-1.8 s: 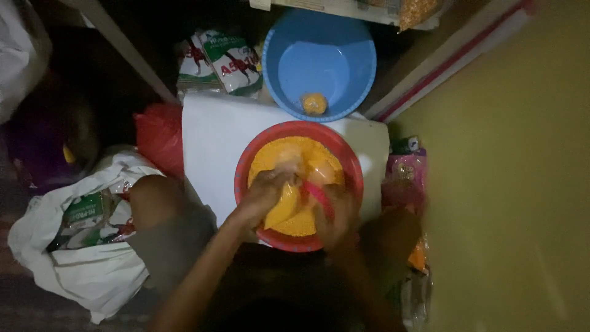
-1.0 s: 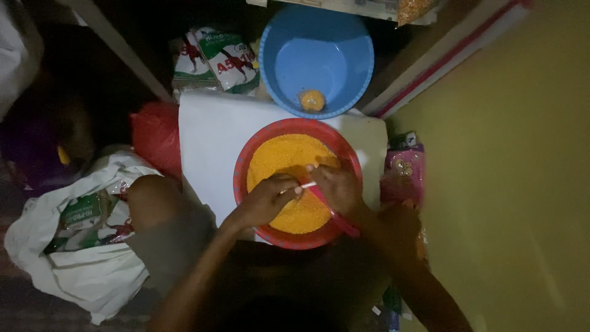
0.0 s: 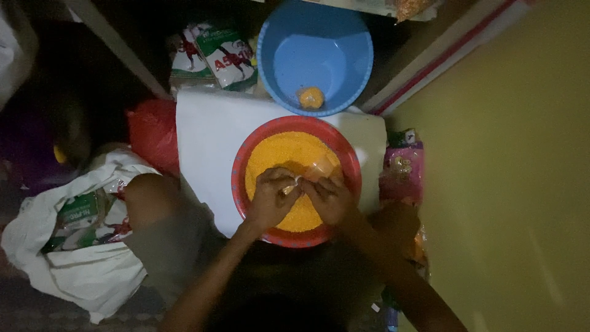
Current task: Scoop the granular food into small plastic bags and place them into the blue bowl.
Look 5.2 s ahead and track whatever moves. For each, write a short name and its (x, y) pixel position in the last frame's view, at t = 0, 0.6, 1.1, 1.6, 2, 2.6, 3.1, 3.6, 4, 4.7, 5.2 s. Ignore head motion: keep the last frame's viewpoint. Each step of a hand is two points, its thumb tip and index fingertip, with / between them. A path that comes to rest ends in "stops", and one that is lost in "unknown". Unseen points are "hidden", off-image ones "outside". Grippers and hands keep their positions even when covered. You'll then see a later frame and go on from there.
knotted plastic bag of yellow granules: (290, 188) (288, 184) (287, 187) (288, 189) (288, 190) (286, 189) (291, 192) (300, 186) (297, 127) (293, 82) (287, 82)
left hand: (304, 182)/(296, 190) (300, 184)/(298, 178) (295, 186)/(295, 183) (294, 186)/(295, 183) (297, 189)/(295, 187) (296, 190)/(295, 186) (297, 193)/(299, 187) (295, 180)/(293, 176) (280, 107)/(283, 112) (299, 77)/(294, 79) (319, 177)/(328, 164)
right hand: (302, 184)/(304, 188) (303, 188)/(307, 189) (300, 191)/(299, 188) (300, 186)/(301, 181) (301, 191)/(303, 188) (299, 187)/(299, 185) (299, 184)/(301, 186) (283, 201)/(305, 166) (306, 208)/(298, 206) (318, 219)/(328, 195) (323, 216)/(324, 195)

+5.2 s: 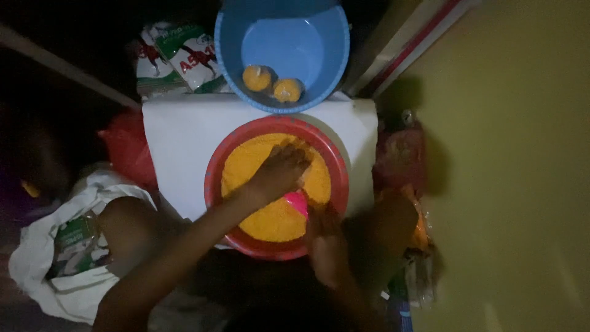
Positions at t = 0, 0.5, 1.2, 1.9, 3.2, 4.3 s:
pink plastic scoop: (299, 204) (285, 236) (236, 199) (269, 152) (314, 191) (313, 181)
small clear plastic cup: (301, 173) (254, 160) (201, 211) (237, 208) (272, 202) (257, 207)
left hand: (300, 183)/(309, 166) (242, 156)/(245, 145) (171, 202)/(210, 197) (229, 216)/(227, 203) (252, 194)/(276, 200) (236, 199)/(257, 205)
right hand: (309, 225)/(307, 202) (332, 198)/(340, 204) (275, 215)/(258, 201) (307, 188)/(315, 174) (322, 215)/(327, 212) (321, 211)/(326, 198)

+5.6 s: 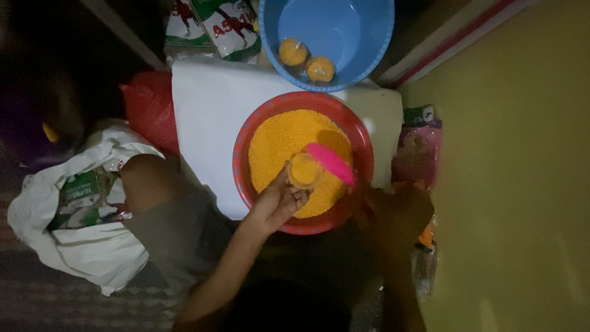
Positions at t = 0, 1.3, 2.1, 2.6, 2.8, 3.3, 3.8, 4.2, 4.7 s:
small clear plastic cup: (304, 171) (305, 171) (292, 175) (301, 173) (301, 171) (290, 176) (301, 174) (304, 173) (305, 171)
left hand: (286, 162)/(302, 170) (288, 162)/(303, 171) (274, 165)/(292, 173) (285, 163)/(302, 172) (286, 162)/(302, 172) (271, 166)/(291, 174) (284, 165)/(300, 173) stops
right hand: (363, 196)/(375, 187) (351, 193)/(359, 183) (356, 181)/(362, 175) (357, 186)/(361, 183) (357, 190)/(361, 188) (348, 187)/(351, 187) (365, 178)/(366, 180) (359, 187)/(359, 190) (356, 182)/(355, 187)

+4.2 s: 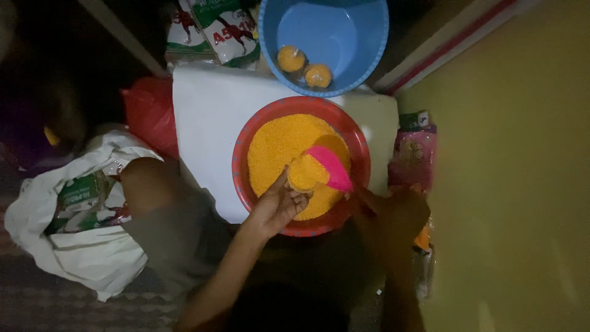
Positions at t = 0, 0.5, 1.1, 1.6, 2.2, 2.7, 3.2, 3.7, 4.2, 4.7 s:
pink plastic scoop: (330, 169) (339, 162) (338, 160) (326, 169) (332, 168) (332, 164) (310, 177) (321, 168) (334, 162) (319, 174)
small clear plastic cup: (303, 175) (304, 174) (294, 174) (302, 172) (291, 175) (301, 175) (300, 178) (298, 173) (301, 176) (301, 181)
left hand: (287, 165)/(303, 173) (286, 166)/(302, 175) (277, 166)/(295, 174) (285, 163)/(301, 170) (274, 166)/(291, 173) (285, 163)/(301, 171) (286, 167)/(301, 174) (282, 163)/(298, 173) (283, 166)/(299, 175) (286, 169)/(301, 178)
right hand: (357, 190)/(356, 193) (354, 186)/(353, 191) (359, 185)/(372, 183) (352, 194)/(365, 189) (337, 183)/(351, 176) (354, 181)/(360, 184) (328, 202)/(330, 192) (327, 205)/(331, 205) (340, 197)/(339, 185) (337, 207)/(337, 196)

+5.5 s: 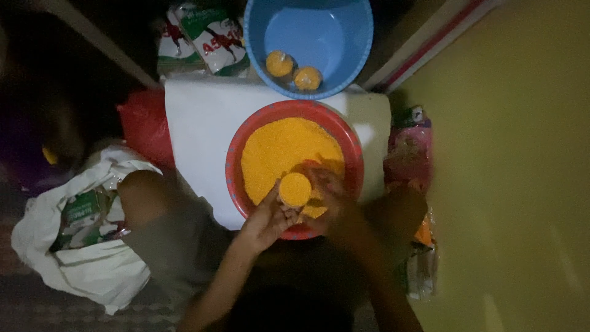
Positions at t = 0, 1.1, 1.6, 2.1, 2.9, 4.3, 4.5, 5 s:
pink plastic scoop: (313, 167) (327, 180) stops
clear plastic bag: hidden hidden hidden hidden (326, 189) (288, 230) (286, 225) (279, 194)
left hand: (277, 176)/(294, 190) (271, 188)/(274, 190) (268, 179)/(270, 179) (272, 179)/(273, 180) (321, 201)/(326, 198) (270, 235)/(270, 239) (284, 242)/(274, 231) (263, 203)/(255, 188)
right hand: (306, 210)/(312, 174) (405, 180)/(405, 183) (404, 235)/(381, 236) (422, 164)/(423, 168) (341, 239)/(344, 212) (301, 215)/(292, 207) (300, 215)/(290, 213) (292, 205)/(295, 194)

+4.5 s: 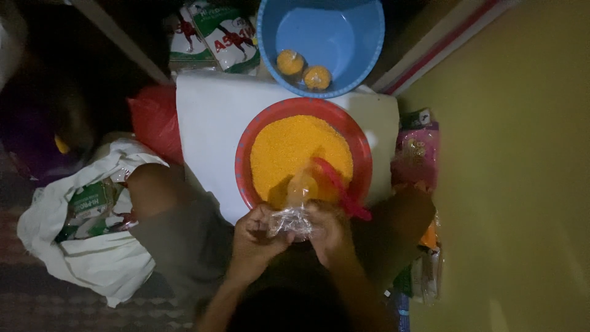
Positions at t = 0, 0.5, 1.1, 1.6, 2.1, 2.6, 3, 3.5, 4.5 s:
small clear plastic cup: (302, 189) (302, 189) (302, 190) (301, 203) (309, 195) (311, 190) (311, 188) stops
clear plastic bag: (293, 218) (286, 188) (274, 170) (292, 169) (293, 160) stops
left hand: (291, 235)/(281, 223) (271, 196)/(263, 181) (266, 176)/(264, 164) (283, 172)/(285, 166) (291, 183)/(293, 177) stops
right hand: (307, 209)/(297, 206) (299, 199)/(303, 188) (293, 202)/(306, 172) (285, 222)/(313, 174) (298, 211)/(315, 177) (301, 208)/(318, 172) (303, 204)/(319, 166) (299, 202)/(314, 162) (298, 198)/(317, 157)

